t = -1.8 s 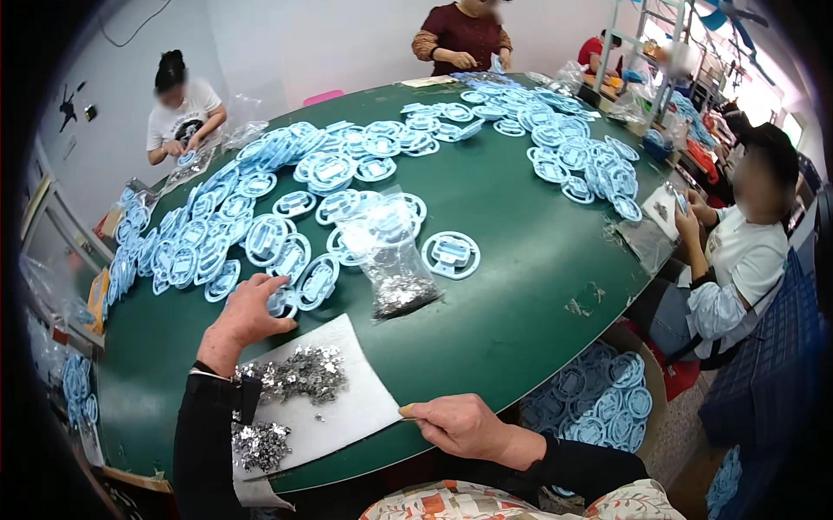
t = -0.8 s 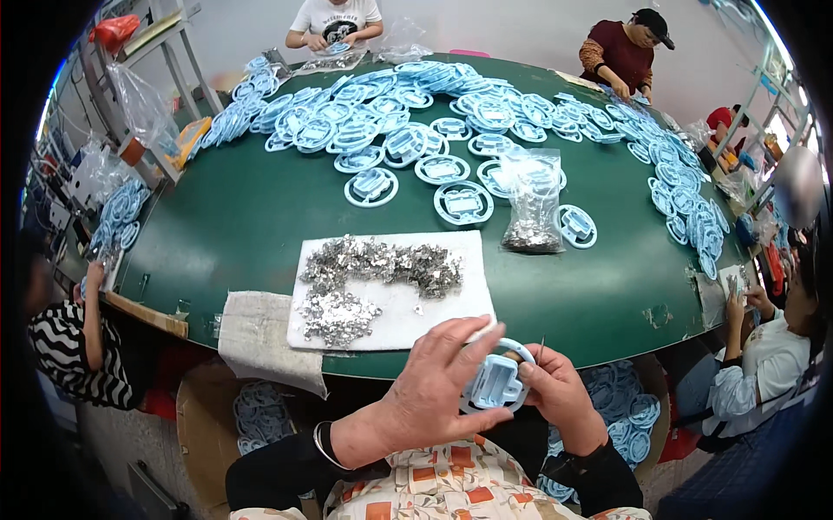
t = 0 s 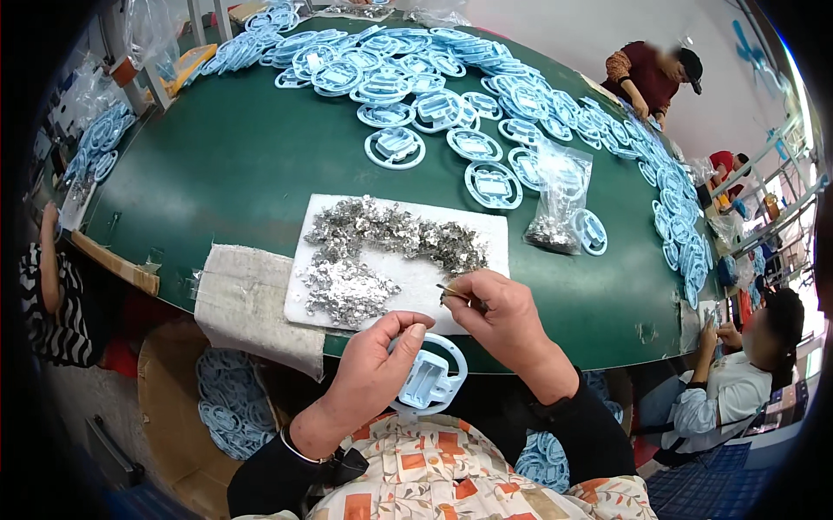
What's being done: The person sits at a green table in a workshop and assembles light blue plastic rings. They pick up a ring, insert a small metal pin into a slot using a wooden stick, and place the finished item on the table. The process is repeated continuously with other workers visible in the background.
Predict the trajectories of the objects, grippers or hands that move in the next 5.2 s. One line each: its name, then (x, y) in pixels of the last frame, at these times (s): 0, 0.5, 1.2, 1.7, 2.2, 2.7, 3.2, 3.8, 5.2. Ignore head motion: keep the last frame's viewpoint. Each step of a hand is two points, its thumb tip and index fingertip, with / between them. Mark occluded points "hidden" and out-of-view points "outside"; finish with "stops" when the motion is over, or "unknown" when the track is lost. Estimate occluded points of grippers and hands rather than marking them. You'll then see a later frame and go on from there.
light blue plastic ring: (426, 374) (438, 375) (453, 321) (466, 337) (462, 338) (458, 336) (460, 334) (467, 374) (423, 377)
thin metal pick tool: (454, 294) (478, 296) (517, 325) (523, 329) (532, 329) (488, 323) (510, 331) (516, 335) (411, 279)
small metal contact clip: (442, 302) (459, 324) (494, 346) (502, 354) (506, 332) (475, 320) hidden hidden hidden
left hand: (422, 333)/(431, 331) (455, 331)/(450, 329) (429, 298)/(437, 285) (444, 310)/(443, 293) (464, 336)/(451, 306) (462, 332)/(451, 303) (458, 331)/(452, 299) (465, 360)/(470, 326) (413, 372)/(418, 340)
right hand: (450, 306)/(452, 295) (471, 325)/(468, 320) (496, 349)/(491, 350) (504, 352)/(500, 351) (514, 335)/(515, 328) (488, 332)/(496, 325) (501, 331)/(506, 308) (494, 346)/(480, 348) (425, 286)/(418, 273)

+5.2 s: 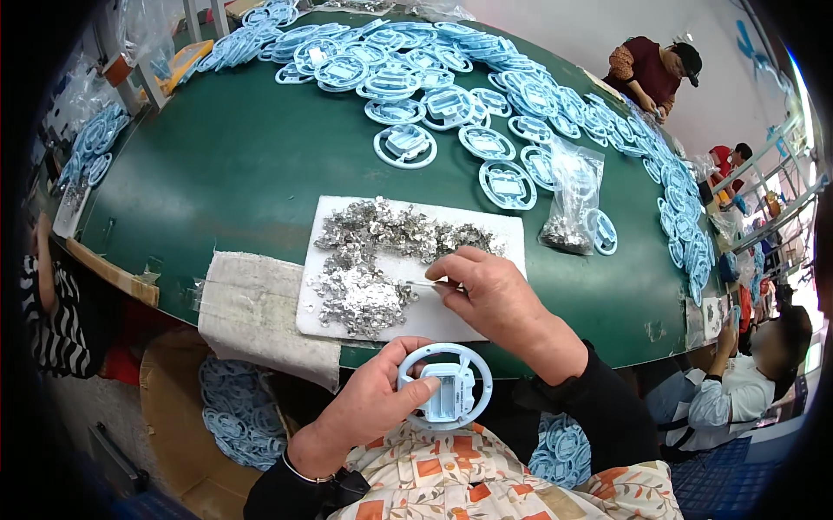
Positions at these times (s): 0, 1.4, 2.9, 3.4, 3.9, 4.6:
light blue plastic ring: (444, 386) (458, 354) (438, 389) (452, 388) (462, 355) (465, 358)
thin metal pick tool: (428, 285) (526, 293) (409, 286) (474, 307) (495, 317) (492, 350)
left hand: (435, 381)/(436, 347) (439, 330)/(448, 322) (428, 357)/(439, 354) (451, 337)/(453, 338) (447, 320)/(452, 310) (451, 319)/(456, 308)
right hand: (443, 292)/(436, 279) (507, 320)/(502, 323) (428, 299)/(427, 288) (469, 338)/(468, 335) (491, 340)/(494, 335) (494, 359)/(486, 336)

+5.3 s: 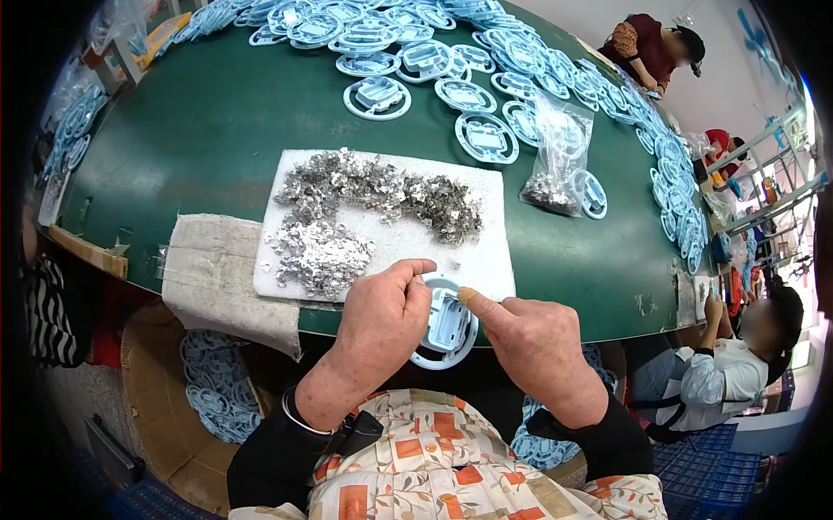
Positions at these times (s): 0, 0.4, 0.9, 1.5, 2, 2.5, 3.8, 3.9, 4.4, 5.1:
light blue plastic ring: (437, 322) (435, 324) (452, 337) (472, 373) (485, 372) (435, 339) (421, 359) (421, 360) (420, 367) (412, 343)
thin metal pick tool: hidden hidden hidden hidden (507, 321) (491, 319) (443, 247) (432, 241) (410, 211) (424, 216)
left hand: (420, 277)/(428, 269) (420, 281)/(427, 275) (416, 293)/(437, 281) (429, 344)/(448, 312) (461, 353)/(474, 313) (446, 335)/(470, 317) (423, 335)/(425, 333) (422, 336)/(425, 334) (419, 322)/(430, 330) (410, 268)/(416, 273)
right hand: (490, 323)/(468, 294) (484, 329)/(477, 317) (487, 318)/(478, 300) (504, 339)/(478, 334) (509, 334)/(484, 336) (471, 337)/(473, 331) (446, 272)/(444, 254) (437, 261)/(434, 245) (413, 225)/(411, 212) (415, 241)/(413, 235)

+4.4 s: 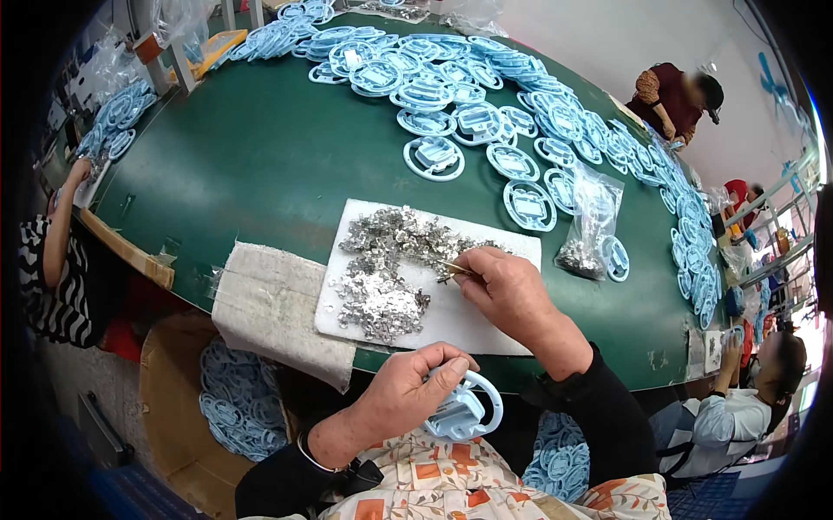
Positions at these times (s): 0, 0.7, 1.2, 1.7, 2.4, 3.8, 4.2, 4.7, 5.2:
light blue plastic ring: (459, 406) (452, 384) (450, 364) (449, 365) (456, 363) (452, 367) (454, 368) (464, 368) (486, 383)
thin metal pick tool: (459, 269) (473, 275) (481, 273) (471, 270) (514, 348) hidden hidden (514, 333) (525, 329)
left hand: (464, 368)/(469, 374) (458, 320)/(459, 324) (447, 304)/(454, 313) (449, 307)/(455, 319) (452, 320)/(457, 322) (452, 331)/(450, 326) (452, 333)/(450, 328) (455, 329)/(466, 324) (469, 360)/(487, 330)
right hand: (462, 281)/(460, 270) (464, 297)/(461, 291) (475, 287)/(476, 283) (467, 280)/(472, 280) (498, 350)/(501, 344) (500, 372)/(482, 346) (507, 375)/(484, 347) (509, 355)/(502, 334) (520, 355)/(501, 348)

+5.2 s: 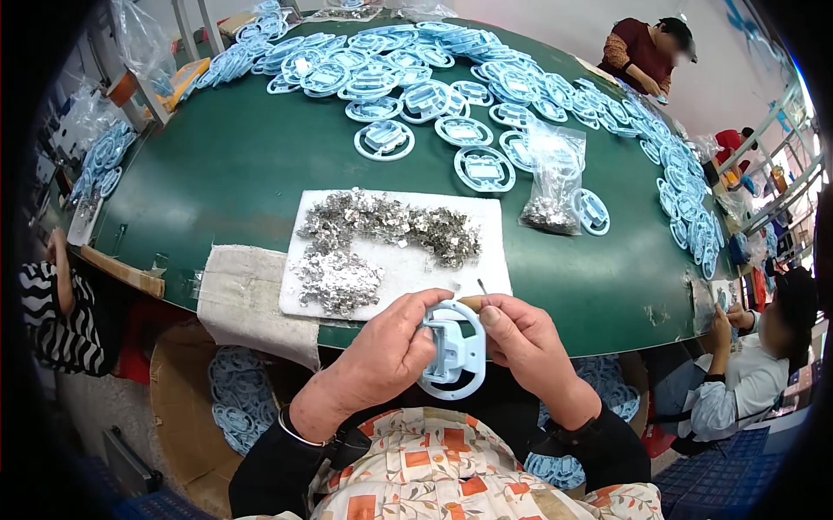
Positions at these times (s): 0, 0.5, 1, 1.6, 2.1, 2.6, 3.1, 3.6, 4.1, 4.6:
light blue plastic ring: (449, 350) (401, 335) (281, 365) hidden hidden hidden hidden hidden hidden hidden
thin metal pick tool: (483, 290) hidden hidden hidden hidden hidden (539, 332) (510, 306) (551, 291) (588, 276)
small metal contact clip: hidden hidden hidden hidden hidden (415, 255) (501, 322) (493, 330) (519, 306) (561, 286)
left hand: (426, 327)/(446, 296) (419, 345)/(431, 291) (256, 338)/(332, 330) (201, 349)/(201, 339) (409, 263)/(401, 259) (416, 265)/(409, 257) (496, 334)/(493, 327) (490, 341)/(475, 333) (467, 168)/(451, 142) (470, 166)/(470, 160)
right hand: (480, 317)/(462, 313) (432, 366)/(410, 328) (534, 323)/(520, 306) (545, 307)/(538, 294) (538, 321)/(533, 307) (538, 321)/(535, 307) (509, 332)/(504, 327) (500, 331)/(500, 330) (524, 313)/(527, 306) (560, 293)/(554, 290)

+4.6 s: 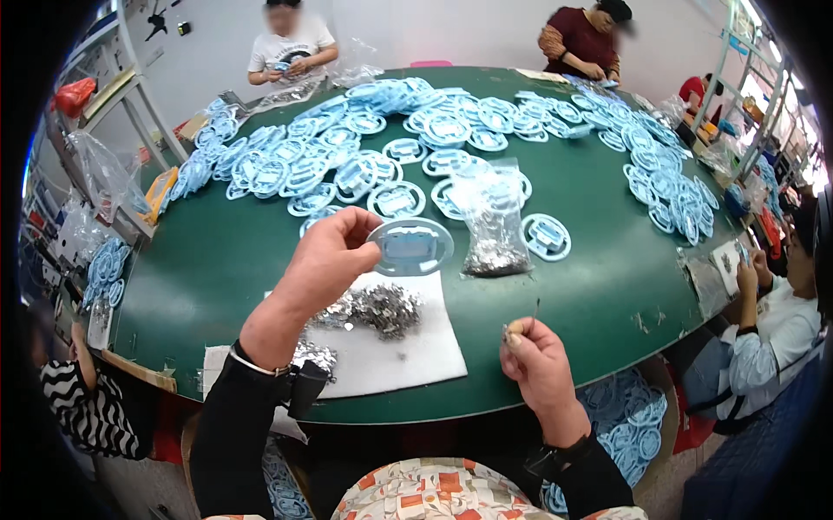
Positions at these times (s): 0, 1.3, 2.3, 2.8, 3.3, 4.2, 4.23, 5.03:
light blue plastic ring: (409, 247) (412, 388) (407, 400) (407, 400) (409, 401) (410, 401) (410, 402) (422, 420)
thin metal pick tool: (535, 315) (477, 379) (423, 381) (439, 378) hidden hidden hidden (445, 383)
small metal contact clip: (506, 333) (447, 398) (406, 380) hidden hidden hidden hidden hidden
left hand: (378, 245)/(379, 237) (386, 387)/(398, 363) (398, 383)/(406, 362) (403, 374)/(403, 361) (398, 373)/(405, 364) (398, 373)/(404, 363) (399, 373)/(404, 363) (403, 407)/(416, 365)
right hand: (506, 340)/(500, 338) (456, 402)/(450, 395) (436, 386)/(433, 377) (448, 388)/(432, 368) (458, 395)/(429, 375) (457, 397)/(431, 376) (457, 398)/(431, 376) (448, 399)/(443, 397)

